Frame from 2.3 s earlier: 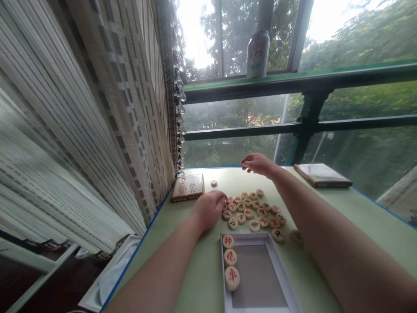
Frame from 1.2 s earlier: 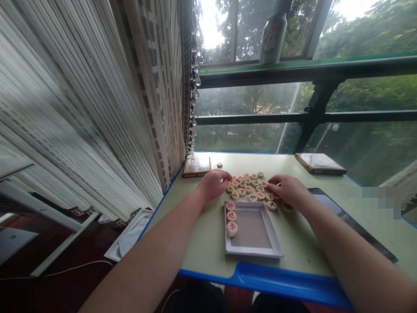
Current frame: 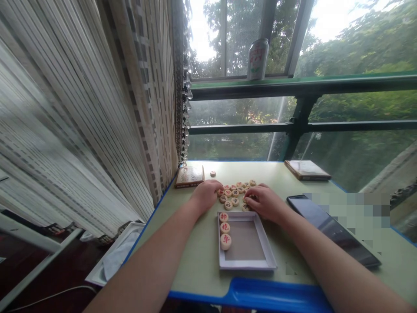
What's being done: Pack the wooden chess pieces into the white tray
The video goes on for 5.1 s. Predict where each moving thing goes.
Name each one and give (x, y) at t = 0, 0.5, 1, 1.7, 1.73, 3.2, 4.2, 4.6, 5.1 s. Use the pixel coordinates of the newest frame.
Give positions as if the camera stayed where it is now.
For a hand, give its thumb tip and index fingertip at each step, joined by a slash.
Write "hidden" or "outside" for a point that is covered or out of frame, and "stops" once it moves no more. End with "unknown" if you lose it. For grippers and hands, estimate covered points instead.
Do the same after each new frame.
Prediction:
white tray: (246, 241) (246, 241) (247, 243) (249, 238) (249, 238) (242, 227) (237, 229) stops
round wooden chess piece with red character: (247, 203) (245, 205) (243, 230) (242, 221) (242, 221) (233, 228) hidden hidden hidden
left hand: (214, 191)/(225, 192) (217, 195)/(224, 199) (221, 214)/(220, 216) (217, 215)/(218, 218) (217, 215)/(218, 218) (215, 208)/(214, 210) stops
right hand: (247, 198)/(245, 201) (243, 204)/(246, 204) (242, 231)/(239, 229) (242, 218)/(238, 217) (242, 217)/(237, 217) (235, 225)/(235, 220) (223, 232)/(224, 228) (223, 233)/(223, 227) (226, 234)/(225, 231)

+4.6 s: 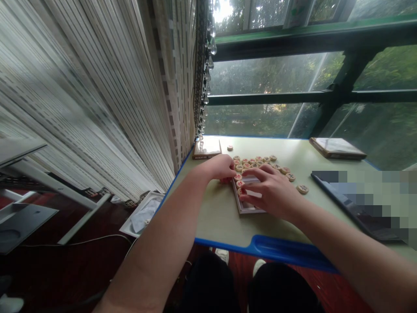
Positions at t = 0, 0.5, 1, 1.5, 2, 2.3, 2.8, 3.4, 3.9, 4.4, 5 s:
round wooden chess piece with red character: hidden hidden (259, 205) (255, 206) (242, 208) stops
left hand: (233, 177)/(232, 180) (234, 177)/(232, 180) (234, 178)/(232, 179) (232, 176)/(232, 178) (235, 179)/(232, 179) (235, 180)/(231, 179) (234, 181)/(231, 179) (233, 180)/(231, 179) (231, 180)/(232, 179) (231, 180)/(232, 179) (232, 162)/(238, 161)
right hand: (243, 196)/(242, 192) (246, 197)/(244, 195) (253, 194)/(251, 191) (263, 207)/(261, 210) (248, 211)/(249, 211) (248, 211)/(246, 210) (246, 212)/(240, 214) (249, 189)/(246, 190) (255, 193)/(250, 199) (255, 193)/(247, 199) (251, 171)/(245, 165)

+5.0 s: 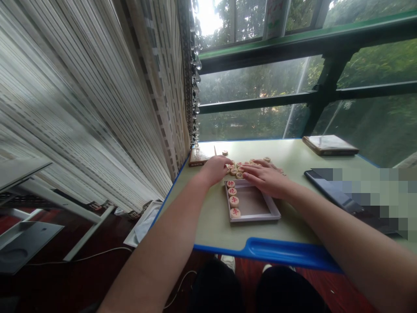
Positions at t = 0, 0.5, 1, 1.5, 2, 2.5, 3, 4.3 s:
left hand: (226, 167)/(233, 165) (227, 169)/(235, 169) (227, 168)/(233, 167) (225, 163)/(230, 162) (226, 164)/(232, 163) (226, 162)/(232, 162) (226, 165)/(233, 164) (235, 162)/(240, 161)
right hand: (244, 175)/(239, 169) (245, 175)/(240, 178) (246, 175)/(241, 177) (280, 155)/(272, 154) (265, 175)/(263, 171) (267, 180)/(265, 180) (267, 178)/(265, 178) (253, 165)/(249, 162)

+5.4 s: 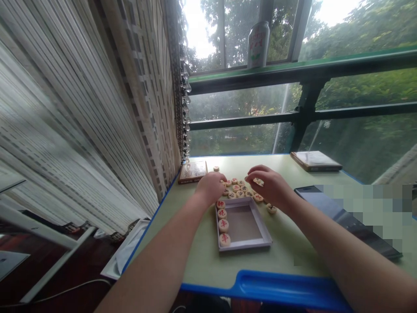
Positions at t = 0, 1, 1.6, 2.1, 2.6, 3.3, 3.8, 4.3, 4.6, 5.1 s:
round wooden chess piece with red horse character: (250, 181) (278, 164) (244, 214) (243, 222) (235, 227) (224, 242) stops
round wooden chess piece with red character: hidden hidden hidden hidden hidden hidden hidden hidden (258, 198) (267, 198)
left hand: (220, 183)/(228, 183) (212, 182)/(219, 186) (219, 182)/(223, 187) (222, 183)/(224, 190) (222, 191)/(222, 199) (223, 192)/(221, 199) (223, 191)/(221, 198) (223, 192)/(220, 199) (224, 193)/(222, 200) (226, 192)/(224, 202)
right hand: (249, 182)/(245, 184) (282, 169)/(280, 166) (246, 214)/(242, 219) (247, 222)/(243, 227) (239, 232)/(237, 229) (228, 246)/(223, 250) (226, 248)/(219, 253) (229, 235)/(224, 240) (262, 188)/(260, 186) (268, 183)/(267, 182)

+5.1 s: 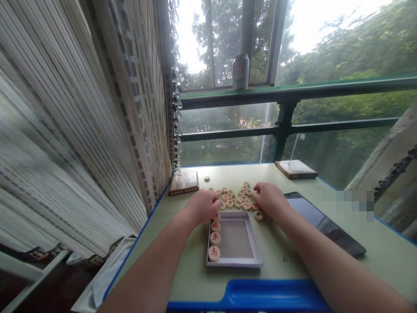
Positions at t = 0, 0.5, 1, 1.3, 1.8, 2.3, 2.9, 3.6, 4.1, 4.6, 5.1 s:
round wooden chess piece with red character: (255, 206) (228, 217) (234, 237) (232, 236) (232, 233) (226, 224) stops
left hand: (216, 202)/(214, 212) (216, 198)/(213, 207) (215, 198)/(213, 207) (214, 200)/(213, 208) (216, 207)/(213, 216) (215, 210)/(211, 214) (216, 210)/(212, 214) (217, 210)/(213, 214) (215, 202)/(213, 208) (216, 196)/(224, 193) (215, 197)/(222, 196)
right hand: (255, 192)/(254, 191) (227, 218)/(224, 223) (235, 225)/(228, 228) (236, 240)/(232, 240) (236, 232)/(234, 234) (230, 226)/(229, 228) (229, 224)/(227, 225) (229, 225)/(228, 226) (242, 195)/(239, 197) (248, 205)/(248, 208) (245, 207)/(249, 208)

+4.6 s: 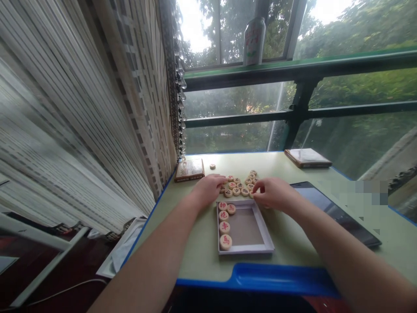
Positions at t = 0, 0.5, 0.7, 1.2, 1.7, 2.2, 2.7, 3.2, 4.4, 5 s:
round wooden chess piece with red character: (253, 194) (253, 193) (253, 190) (231, 205) stops
left hand: (221, 184)/(229, 181) (220, 184)/(228, 183) (220, 185)/(228, 183) (219, 188)/(228, 190) stops
right hand: (254, 193)/(254, 196) (251, 194)/(255, 195) (251, 188)/(257, 191) (232, 209)/(234, 206) (237, 209)/(234, 207) stops

